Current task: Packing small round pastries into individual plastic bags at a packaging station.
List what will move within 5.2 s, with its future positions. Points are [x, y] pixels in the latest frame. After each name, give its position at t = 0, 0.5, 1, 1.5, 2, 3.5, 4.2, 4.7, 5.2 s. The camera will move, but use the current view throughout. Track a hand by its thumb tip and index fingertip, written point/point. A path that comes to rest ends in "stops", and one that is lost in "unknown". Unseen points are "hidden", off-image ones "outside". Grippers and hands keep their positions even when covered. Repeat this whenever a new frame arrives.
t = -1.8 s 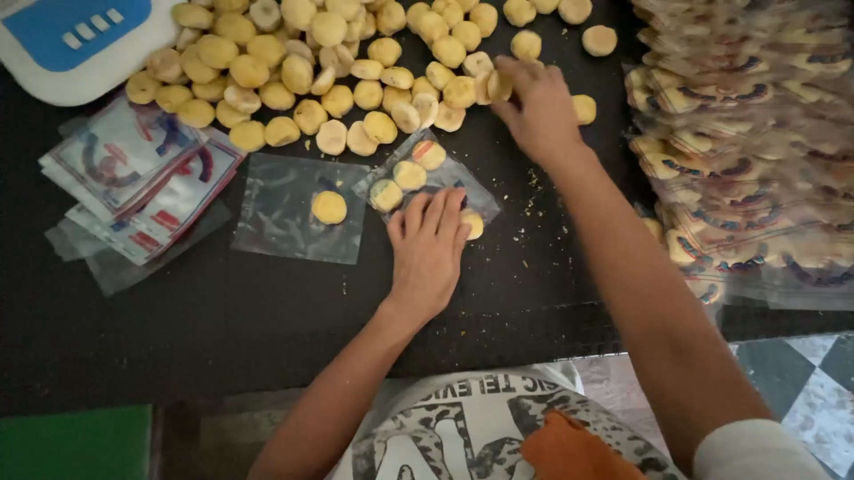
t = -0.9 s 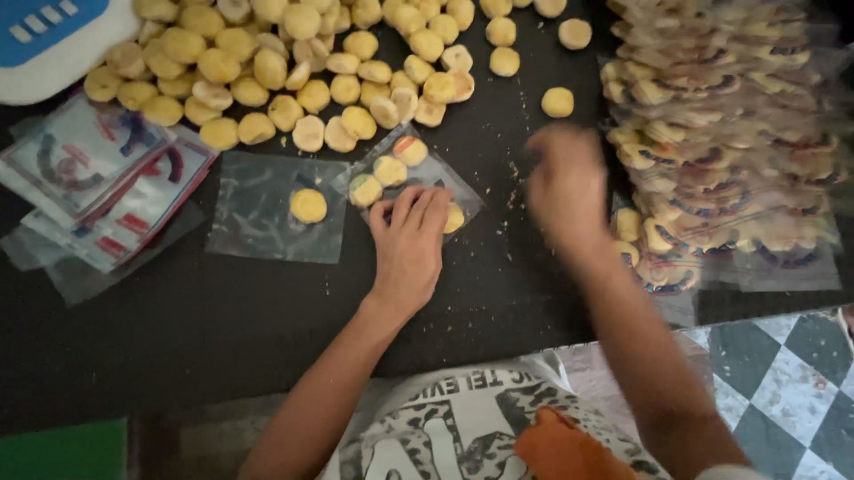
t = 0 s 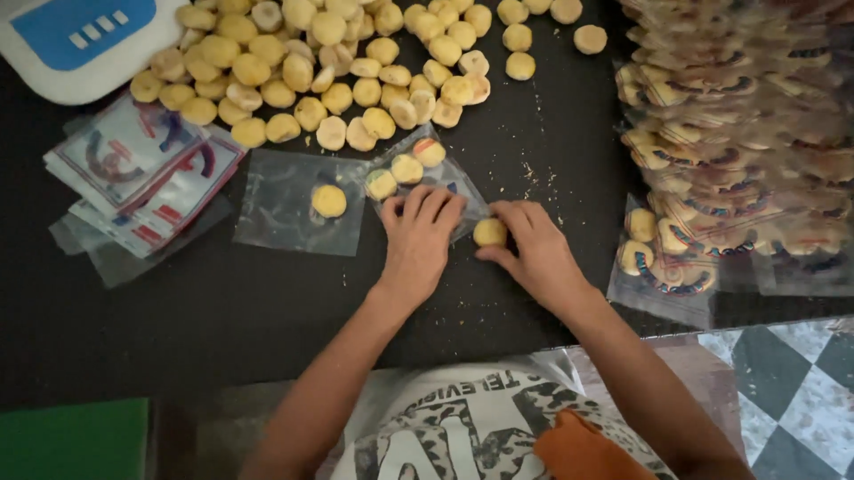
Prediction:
printed clear plastic bag: [424, 184] [404, 188] [371, 194] [368, 202] [358, 196] [403, 194] [397, 196] stops
round yellow pastry: hidden hidden hidden [380, 213] hidden hidden [396, 195] stops
round yellow pastry: [490, 233] [463, 219] [424, 207] [413, 214] [401, 213] hidden [425, 189] [423, 199] [422, 196]
left hand: [452, 212]/[464, 197] [440, 219]/[452, 204] [390, 223]/[397, 202] [367, 226]/[375, 201] [403, 226]/[391, 189] [356, 230]/[354, 227] [383, 241]/[385, 229] [368, 200]/[361, 200] [377, 212]/[368, 193]
right hand: [476, 252]/[491, 206] [460, 240]/[473, 200] [437, 216]/[438, 212] [427, 225]/[430, 215] [423, 229]/[421, 227] [365, 218]/[355, 196] [405, 252]/[394, 222] [386, 254]/[390, 248] [382, 255]/[393, 252]

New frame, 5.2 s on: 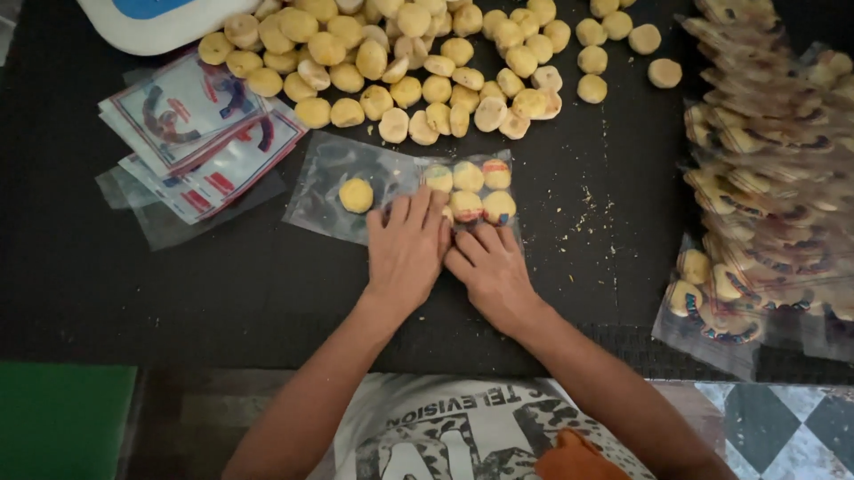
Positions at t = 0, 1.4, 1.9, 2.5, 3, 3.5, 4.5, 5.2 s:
printed clear plastic bag: [470, 203] [466, 207] [465, 200] [465, 198] [466, 193] [495, 177] outside outside
round yellow pastry: [466, 205] [464, 205] [466, 200] [461, 196] [465, 186] hidden hidden hidden
left hand: [449, 216]/[442, 195] [454, 251]/[467, 216] [470, 250]/[467, 213] [436, 217]/[432, 203] [434, 214]/[443, 206] [372, 190]/[383, 165] [232, 163]/[229, 169] [319, 188]/[307, 176]
right hand: [446, 260]/[453, 258] [513, 228]/[500, 206] [502, 247]/[493, 226] [481, 235]/[490, 236] [438, 262]/[452, 209] [506, 191]/[503, 189] unknown

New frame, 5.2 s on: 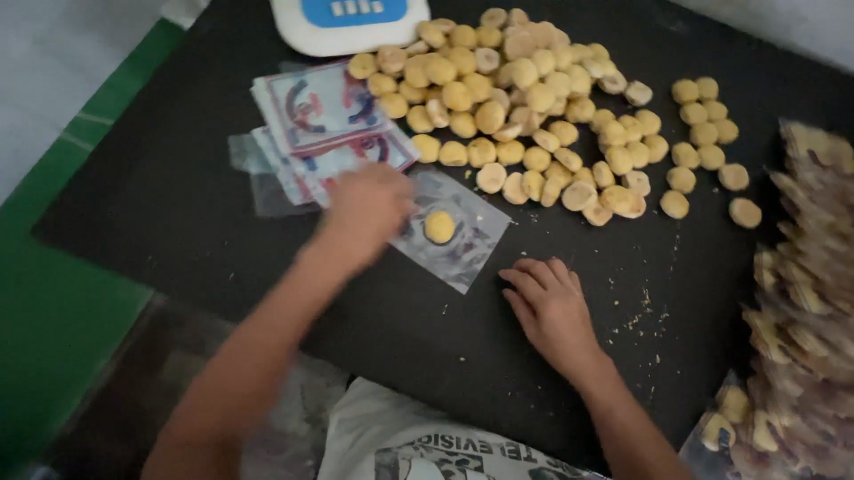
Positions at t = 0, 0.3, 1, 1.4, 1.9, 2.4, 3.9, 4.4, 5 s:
printed clear plastic bag: [447, 229] [438, 231] [435, 249] [523, 258] [499, 257] [501, 234] [480, 253] [477, 250] [489, 254]
round yellow pastry: [439, 227] [436, 221] [433, 210] [430, 202] stops
round yellow pastry: hidden hidden hidden [550, 204] [550, 204] [559, 196] [506, 306] hidden hidden
round yellow pastry: [578, 196] [578, 196] [578, 196] [578, 196] [578, 196] [578, 196] [578, 196] [574, 196] [509, 286]
left hand: [414, 211]/[408, 198] [452, 257]/[447, 250] [434, 216]/[422, 221] [536, 288]/[508, 262] [478, 264]/[476, 234] [477, 269]/[480, 274] [509, 298]/[514, 260] [510, 299]/[507, 270] [519, 291]/[528, 261]
right hand: [509, 292]/[505, 272] [499, 289]/[495, 272] [463, 237]/[466, 240] [533, 244]/[533, 268] [481, 267]/[466, 265] [548, 215]/[548, 188] [510, 319]/[514, 290] [580, 233]/[571, 202] [531, 286]/[533, 288]

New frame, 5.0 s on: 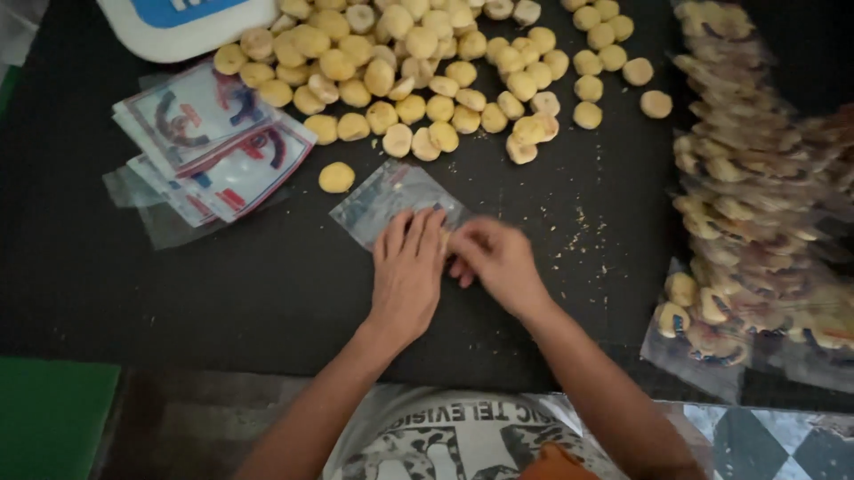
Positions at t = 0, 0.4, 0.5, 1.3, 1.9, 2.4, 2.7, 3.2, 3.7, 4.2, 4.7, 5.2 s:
printed clear plastic bag: [400, 216] [398, 218] [398, 217] [392, 217] [417, 217] [411, 213] [405, 216] [421, 206] [418, 208] [412, 209] stops
round yellow pastry: hidden hidden hidden hidden hidden [383, 187] [367, 199] [385, 211] [381, 210] [379, 210] stops
round yellow pastry: [447, 241] [444, 241] [443, 241] [435, 237] [430, 235] [412, 186] [395, 189] [406, 192] [404, 193] stops
round yellow pastry: [528, 129] [520, 132] [526, 142] [447, 220] [450, 223] [440, 179] [420, 177] [425, 173] [423, 175] [424, 177] [416, 176] [421, 181]
round yellow pastry: [520, 149] [520, 149] [520, 149] [520, 149] [520, 149] [520, 149] [520, 149] [484, 248] hidden hidden hidden hidden
round yellow pastry: [546, 127] [546, 127] [546, 127] [546, 127] [546, 127] [546, 127] [546, 127] [546, 127] [538, 122] [449, 244] [446, 244] [438, 235]
round yellow pastry: [544, 104] [544, 104] [544, 104] [544, 104] [544, 104] [544, 104] [544, 104] [544, 104] [544, 104] [544, 104] [534, 147] [466, 254]
left hand: [443, 244]/[444, 212] [454, 249]/[442, 215] [445, 244]/[440, 217] [444, 250]/[450, 218] [421, 244]/[427, 224] [389, 236]/[404, 207] [400, 241]/[410, 210] [454, 235]/[453, 203] [448, 243]/[447, 215] [445, 234]/[440, 206] [465, 250]/[450, 212] [448, 242]/[453, 218]
right hand: [460, 236]/[463, 236] [512, 143]/[524, 118] [509, 157]/[530, 137] [449, 231]/[447, 203] [453, 246]/[454, 238] [449, 249]/[445, 199] [479, 198]/[476, 174] [488, 244]/[502, 233] [532, 130]/[537, 115] [481, 232]/[479, 233] [540, 157]/[536, 137] [488, 267]/[499, 251]

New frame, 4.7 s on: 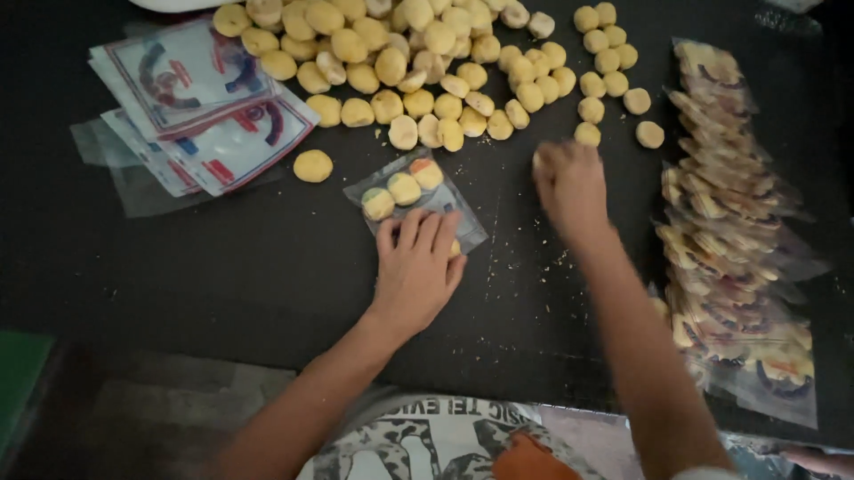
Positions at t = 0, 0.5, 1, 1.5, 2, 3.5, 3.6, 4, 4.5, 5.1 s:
printed clear plastic bag: [416, 207] [417, 213] [416, 213] [415, 206] [420, 201] [744, 58] [737, 53] [696, 168] [694, 120] [694, 120]
printed clear plastic bag: hidden hidden hidden hidden hidden hidden hidden hidden [323, 166] [339, 216]
round yellow pastry: [378, 203] [380, 203] [380, 198] [381, 173] [380, 184] hidden hidden hidden hidden hidden
round yellow pastry: [403, 188] [407, 191] [408, 187] [412, 173] [411, 179] hidden hidden hidden hidden hidden
round yellow pastry: [452, 247] [445, 237] [437, 227] [416, 207] [419, 207] hidden hidden hidden hidden hidden
round yellow pastry: [540, 160] [470, 260] [462, 236] [449, 211] [456, 207] hidden hidden hidden hidden hidden
left hand: [465, 255]/[456, 214] [451, 245]/[460, 222] [442, 255]/[444, 220] [384, 230]/[389, 223] [395, 236]/[394, 232] unknown
right hand: [542, 171]/[541, 150] [486, 274]/[498, 259] [449, 257]/[462, 219] [449, 238]/[446, 229] [406, 268]/[411, 235] [697, 28]/[703, 30] [680, 36]/[688, 37] [643, 142]/[669, 144] [590, 138]/[583, 146] [387, 241]/[400, 241]

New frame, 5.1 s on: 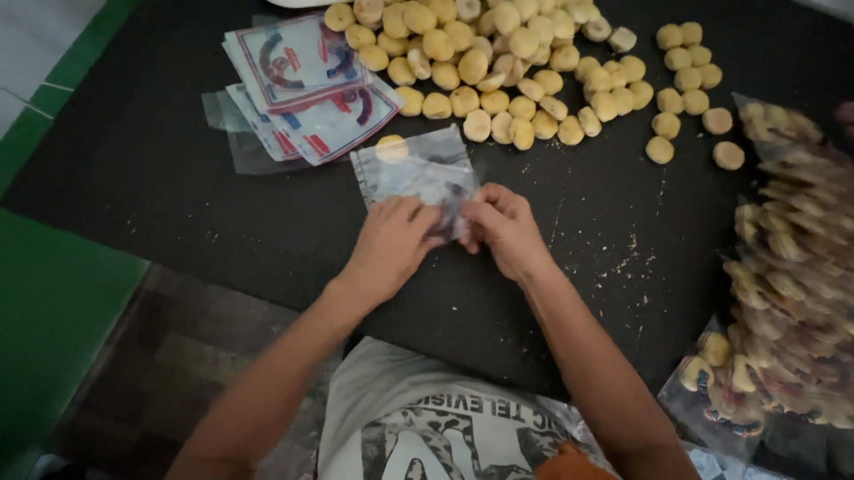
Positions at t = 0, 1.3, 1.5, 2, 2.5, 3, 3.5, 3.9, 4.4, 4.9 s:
printed clear plastic bag: [420, 180] [452, 183] [445, 198] [467, 197] [486, 205] [485, 205] [470, 196] [466, 192] [470, 184] [459, 181]
round yellow pastry: [522, 133] [522, 133] [522, 133] [513, 186] [503, 239] hidden hidden hidden hidden hidden
round pale pastry: [503, 128] [503, 128] [503, 128] [503, 128] [503, 128] [592, 215] [490, 245] [492, 245] hidden hidden
round pale pastry: [476, 125] [476, 125] [476, 125] [476, 125] [476, 125] [476, 125] [476, 125] [482, 141] [513, 251] [513, 232]
left hand: [442, 240]/[431, 224] [390, 200]/[373, 149] [413, 250]/[423, 232] [468, 219]/[471, 183] [510, 223]/[512, 193] [504, 225]/[515, 206] [503, 219]/[505, 196] [517, 244]/[508, 199] [508, 219]/[508, 196] [504, 220]/[511, 202]
right hand: [461, 208]/[472, 210] [423, 216]/[432, 222] [439, 255]/[440, 241] [542, 172]/[545, 158] [528, 233]/[532, 231] [600, 226]/[607, 205] [517, 244]/[511, 229] [482, 148]/[488, 125] [519, 256]/[535, 221] [518, 247]/[526, 200]

